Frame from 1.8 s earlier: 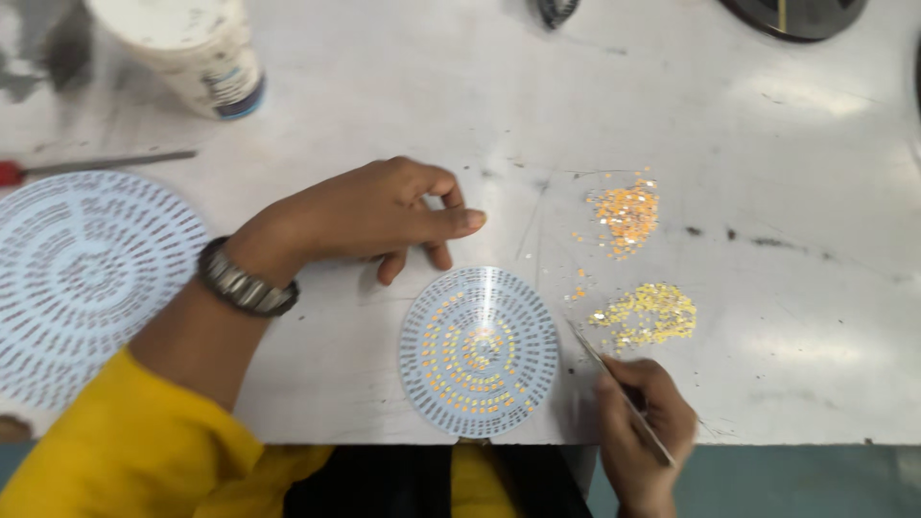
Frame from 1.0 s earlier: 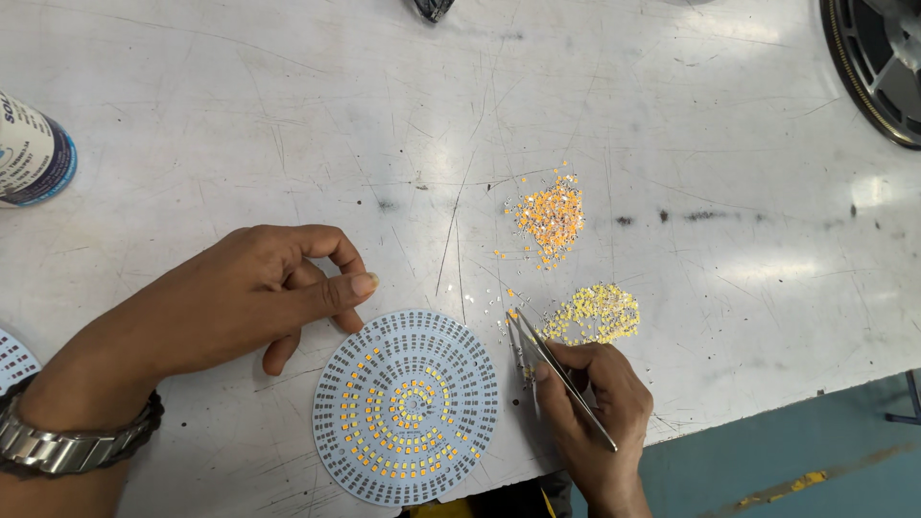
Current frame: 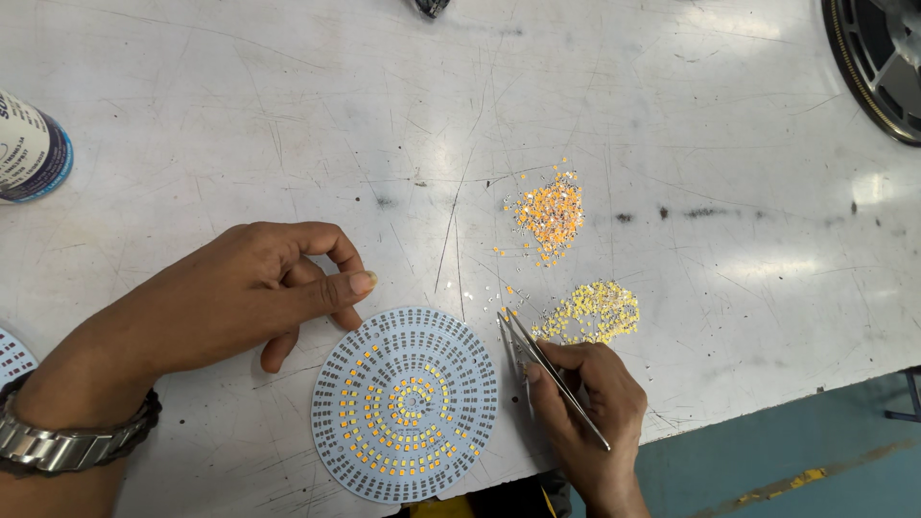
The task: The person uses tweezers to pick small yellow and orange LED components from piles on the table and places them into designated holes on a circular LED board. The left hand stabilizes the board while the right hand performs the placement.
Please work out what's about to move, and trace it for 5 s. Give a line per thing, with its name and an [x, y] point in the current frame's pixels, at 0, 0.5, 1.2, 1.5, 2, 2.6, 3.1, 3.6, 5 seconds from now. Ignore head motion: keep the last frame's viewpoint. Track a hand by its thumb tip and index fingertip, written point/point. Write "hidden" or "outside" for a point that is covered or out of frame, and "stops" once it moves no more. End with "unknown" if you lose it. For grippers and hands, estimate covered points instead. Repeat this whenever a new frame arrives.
metal tweezers: [557, 381] [527, 433] [478, 418] [476, 420] [570, 368] [559, 358] [547, 395] [463, 429] [552, 348]
left hand: [375, 279]/[349, 297] [375, 282]/[362, 290] [392, 276]/[371, 283] [386, 277]/[368, 287] [379, 281]/[350, 305] [380, 279]/[351, 298] [376, 280]/[359, 289] [386, 279]/[360, 293] [381, 282]/[353, 306]
right hand: [534, 363]/[548, 352] [497, 405]/[508, 395] [452, 409]/[462, 394] [451, 416]/[462, 395] [551, 356]/[559, 344] [535, 344]/[548, 328] [522, 372]/[533, 360] [439, 414]/[447, 400] [530, 336]/[542, 322]

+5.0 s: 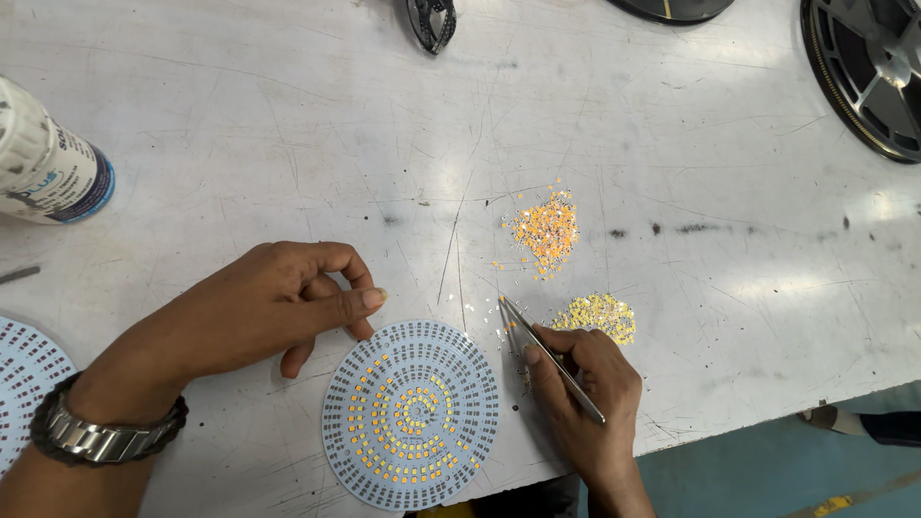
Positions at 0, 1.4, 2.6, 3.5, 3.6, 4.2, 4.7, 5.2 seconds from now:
metal tweezers: [553, 360] [579, 365] [564, 388] [520, 403] [500, 419] [481, 451] [470, 452] [526, 444]
left hand: [389, 295]/[361, 318] [385, 297]/[365, 309] [384, 300]/[363, 314] [403, 305]/[381, 311] [404, 305]/[382, 311] [402, 306]/[380, 312] stops
right hand: [531, 347]/[543, 334] [559, 348]/[567, 338] [542, 372]/[554, 360] [496, 381]/[508, 372] [480, 398]/[492, 389] [457, 430]/[471, 424] [447, 433]/[462, 423] [499, 416]/[508, 406]

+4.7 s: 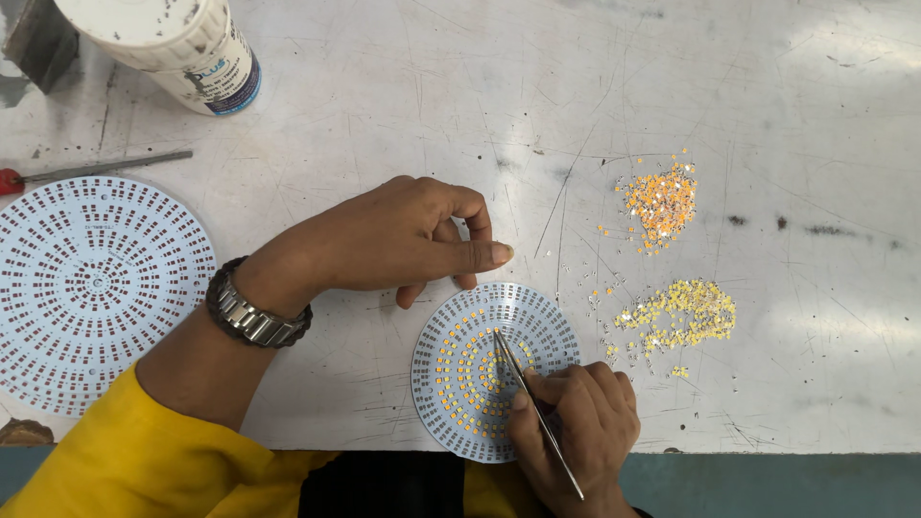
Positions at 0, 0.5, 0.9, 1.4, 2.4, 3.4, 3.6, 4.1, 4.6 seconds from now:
metal tweezers: [538, 414] [597, 419] [632, 373] [623, 368] [520, 370] [643, 396] [751, 430] [717, 438] [695, 439]
left hand: [505, 259]/[471, 263] [500, 259]/[470, 263] [493, 259]/[461, 270] [499, 262]/[470, 267] [517, 255]/[481, 260] [518, 248]/[485, 253] [516, 248]/[480, 250] [478, 251]/[458, 253] [466, 246]/[466, 244]
right hand: [517, 391]/[534, 385] [572, 386]/[583, 379] [612, 354]/[625, 348] [602, 351]/[620, 343] [498, 362]/[507, 341] [625, 380]/[630, 375] [757, 428]/[741, 424] [760, 459]/[736, 466] [743, 462]/[704, 428]

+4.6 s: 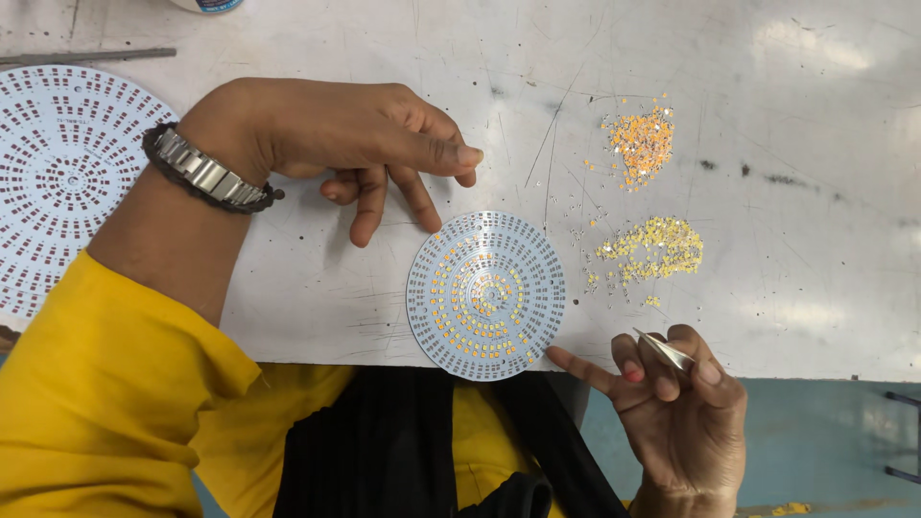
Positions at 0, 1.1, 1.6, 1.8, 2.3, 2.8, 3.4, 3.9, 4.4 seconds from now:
metal tweezers: [666, 353] [617, 367] [614, 321] [607, 310] [604, 307] [605, 308] [603, 311] [505, 294] [509, 289]
left hand: [466, 157]/[459, 175] [489, 154]/[482, 172] [469, 169]/[461, 178] [464, 170]/[457, 179] [463, 169]/[461, 178] [468, 171]/[463, 183] [476, 172]/[471, 181] [501, 158]/[484, 177] [508, 156]/[486, 177]
right hand: [708, 368]/[675, 342] [610, 370]/[614, 358] [597, 300]/[610, 298] [588, 296]/[604, 291] [582, 292]/[597, 285] [584, 293]/[599, 283] [587, 297]/[599, 288] [484, 285]/[496, 271] [489, 282]/[497, 261]

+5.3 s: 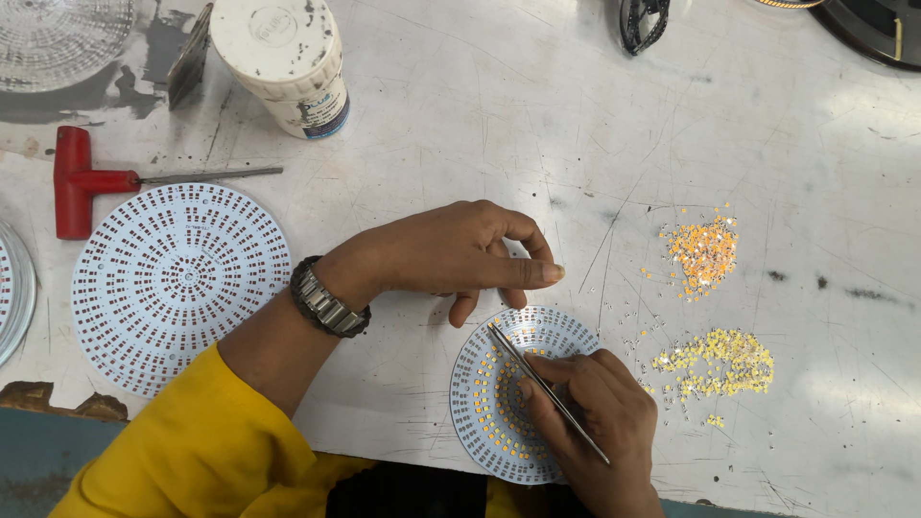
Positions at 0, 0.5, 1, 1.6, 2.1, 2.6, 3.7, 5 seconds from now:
metal tweezers: [548, 394] [677, 428] [664, 419] [612, 412] [556, 389] [623, 416] [687, 377] [557, 390]
left hand: [556, 277]/[536, 280] [530, 286]/[528, 275] [521, 286]/[520, 277] [547, 279]/[537, 279] [557, 277]/[540, 280] [546, 278]/[534, 279] [514, 283]/[509, 280] [561, 279]/[544, 279]
right hand: [526, 381]/[540, 368] [657, 403]/[665, 396] [645, 398]/[656, 392] [589, 395]/[600, 379] [533, 382]/[540, 360] [590, 389]/[599, 374] [670, 358]/[685, 349] [530, 385]/[540, 363]

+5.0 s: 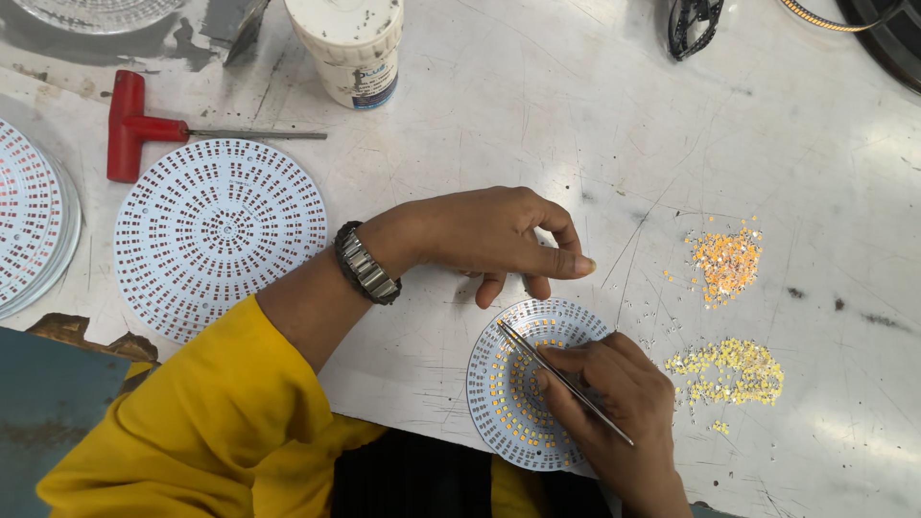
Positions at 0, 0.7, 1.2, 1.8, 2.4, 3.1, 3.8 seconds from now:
metal tweezers: [566, 383] [693, 365] [682, 368] [568, 385] [675, 364] [649, 369] [568, 387]
left hand: [586, 273]/[564, 274] [547, 277]/[537, 277] [561, 275]/[548, 270] [587, 281]/[566, 277] [568, 281]/[554, 279] [565, 284]/[551, 276] [587, 281]/[566, 278]
right hand: [540, 376]/[551, 355] [681, 349]/[686, 343] [666, 347]/[674, 336] [541, 378]/[547, 354] [649, 344]/[654, 336] [624, 352]/[632, 336] [543, 387]/[548, 360]

